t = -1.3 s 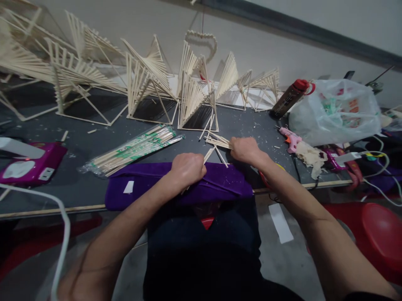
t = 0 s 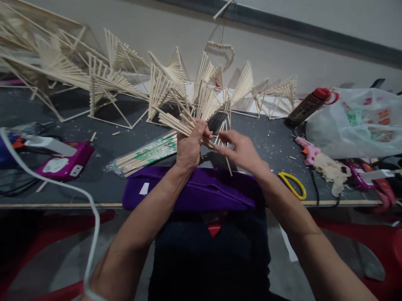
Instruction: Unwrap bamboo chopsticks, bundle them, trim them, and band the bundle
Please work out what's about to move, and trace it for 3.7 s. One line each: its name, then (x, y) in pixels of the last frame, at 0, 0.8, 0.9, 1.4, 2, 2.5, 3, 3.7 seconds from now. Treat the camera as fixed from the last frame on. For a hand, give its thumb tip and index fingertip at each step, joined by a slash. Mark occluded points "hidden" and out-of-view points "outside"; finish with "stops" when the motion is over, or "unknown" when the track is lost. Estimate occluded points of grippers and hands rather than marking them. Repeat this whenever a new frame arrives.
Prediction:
bundle of bamboo chopsticks: (188, 130) (210, 131) (213, 135) (207, 143) (187, 135) (198, 142) (200, 138) (222, 174)
left hand: (207, 121)/(206, 126) (224, 128)/(220, 133) (226, 132)/(222, 136) (224, 134)/(220, 135) (191, 114)/(195, 123) (215, 130)/(210, 132) (210, 122)/(212, 130) (226, 177)/(229, 178)
right hand: (214, 145)/(215, 133) (220, 106)/(210, 114) (225, 119)/(225, 134) (233, 151)/(232, 154) (217, 140)/(228, 140) (230, 149)/(232, 155) (236, 170)/(233, 165) (243, 160)/(243, 159)

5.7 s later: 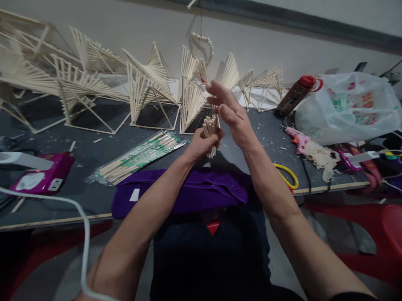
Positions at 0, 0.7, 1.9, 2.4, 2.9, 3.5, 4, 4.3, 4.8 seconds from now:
bundle of bamboo chopsticks: hidden (221, 137) (215, 132) (214, 128) (227, 131) (225, 140) (216, 138) (210, 134) (212, 135)
right hand: (210, 114)/(201, 91) (215, 121)/(214, 126) (223, 121)/(214, 101) (201, 117)/(207, 124) (210, 119)/(216, 129) (236, 96)/(232, 119) (237, 96)/(216, 108) (233, 105)/(222, 113) (227, 112)/(224, 124)

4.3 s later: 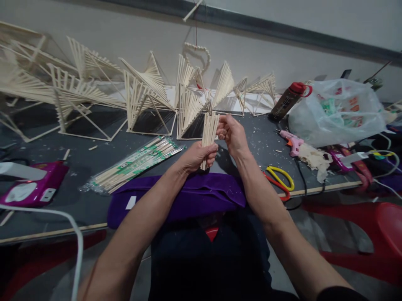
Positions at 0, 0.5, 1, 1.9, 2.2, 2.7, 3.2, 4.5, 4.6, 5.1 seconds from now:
bundle of bamboo chopsticks: (208, 140) (210, 141) (211, 145) (216, 151) (217, 147) (204, 127) (211, 140) (201, 138) (200, 138) (203, 136)
left hand: (221, 147)/(213, 152) (223, 148)/(212, 152) (218, 153)/(209, 157) (228, 157)/(216, 163) (227, 155)/(220, 161) (215, 140)/(212, 143) (214, 155)/(216, 154) (212, 138)/(215, 145) (212, 137)/(215, 144) (221, 144)/(217, 151)
right hand: (229, 112)/(219, 119) (223, 118)/(221, 130) (221, 127)/(217, 127) (223, 112)/(214, 123) (229, 106)/(216, 119) (212, 128)/(204, 131) (213, 145)/(211, 149) (230, 174)/(229, 177) (217, 171)/(217, 169) (222, 181)/(226, 184)

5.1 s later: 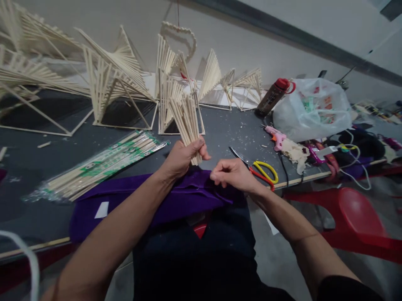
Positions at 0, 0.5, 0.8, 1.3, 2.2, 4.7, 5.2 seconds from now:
bundle of bamboo chopsticks: (188, 131) (218, 152) (216, 150) (216, 148) (208, 146) hidden hidden
left hand: (208, 141)/(204, 148) (223, 165)/(213, 176) (222, 165)/(212, 175) (222, 164)/(209, 174) (219, 156)/(207, 166) unknown
right hand: (209, 180)/(214, 182) (226, 154)/(220, 134) (221, 110)/(217, 132) (219, 119)/(213, 131) (248, 126)/(245, 124) unknown

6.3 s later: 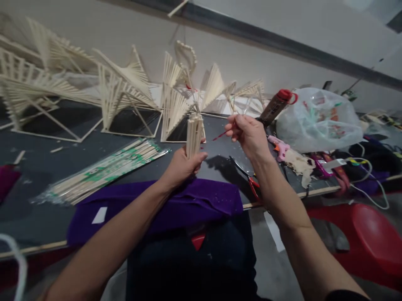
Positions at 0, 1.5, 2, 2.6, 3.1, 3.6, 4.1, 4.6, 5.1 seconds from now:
bundle of bamboo chopsticks: (193, 144) (195, 150) (195, 156) (194, 164) (196, 164) (199, 164) stops
red plastic band strip: (222, 134) (192, 155) (196, 156) (198, 160) (200, 159) (201, 160) (201, 160) (201, 160) (202, 157)
left hand: (209, 154)/(205, 144) (190, 158)/(188, 157) (197, 161)/(195, 160) (194, 162)/(201, 163) (196, 158)/(192, 144) (200, 161)/(205, 161) (202, 161)/(205, 161) (203, 160)/(200, 159) (203, 160)/(201, 156)
right hand: (237, 113)/(229, 120) (197, 158)/(196, 161) (201, 160)/(197, 162) (203, 164)/(202, 166) (203, 165)/(203, 168) (205, 164)/(206, 167) (205, 163)/(202, 165) (205, 162)/(202, 163) (205, 161)/(198, 157)

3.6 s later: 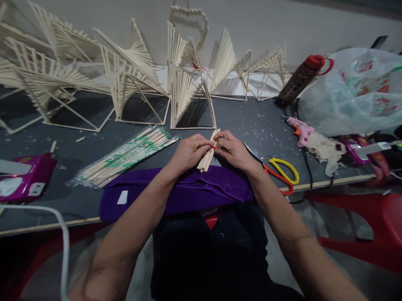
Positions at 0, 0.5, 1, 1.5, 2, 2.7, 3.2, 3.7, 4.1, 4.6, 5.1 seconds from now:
bundle of bamboo chopsticks: (209, 150) (209, 150) (209, 150) (210, 150) (208, 145) (210, 138) (200, 145) (212, 142) (201, 141) (209, 142) (204, 141)
red plastic band strip: (212, 146) (211, 146) (211, 145) (213, 143) (212, 140) (209, 148) (201, 142) (209, 150) (202, 141) (209, 142) (204, 141)
left hand: (211, 147)/(215, 147) (213, 147)/(216, 147) (213, 145)/(211, 144) (213, 146)/(211, 142) (211, 135)/(212, 143) (213, 150)/(211, 151) (211, 149)/(208, 150) (213, 152)/(211, 152) (211, 148)/(209, 150) (218, 150)/(215, 150) (213, 148)/(210, 151)
right hand: (216, 150)/(217, 153) (216, 149)/(213, 151) (216, 148)/(213, 149) (216, 147)/(209, 142) (220, 144)/(216, 145) (217, 149)/(220, 150) (215, 151)/(207, 145) (218, 153)/(221, 154) (211, 153)/(210, 146) (218, 144)/(221, 150) (215, 144)/(217, 151)

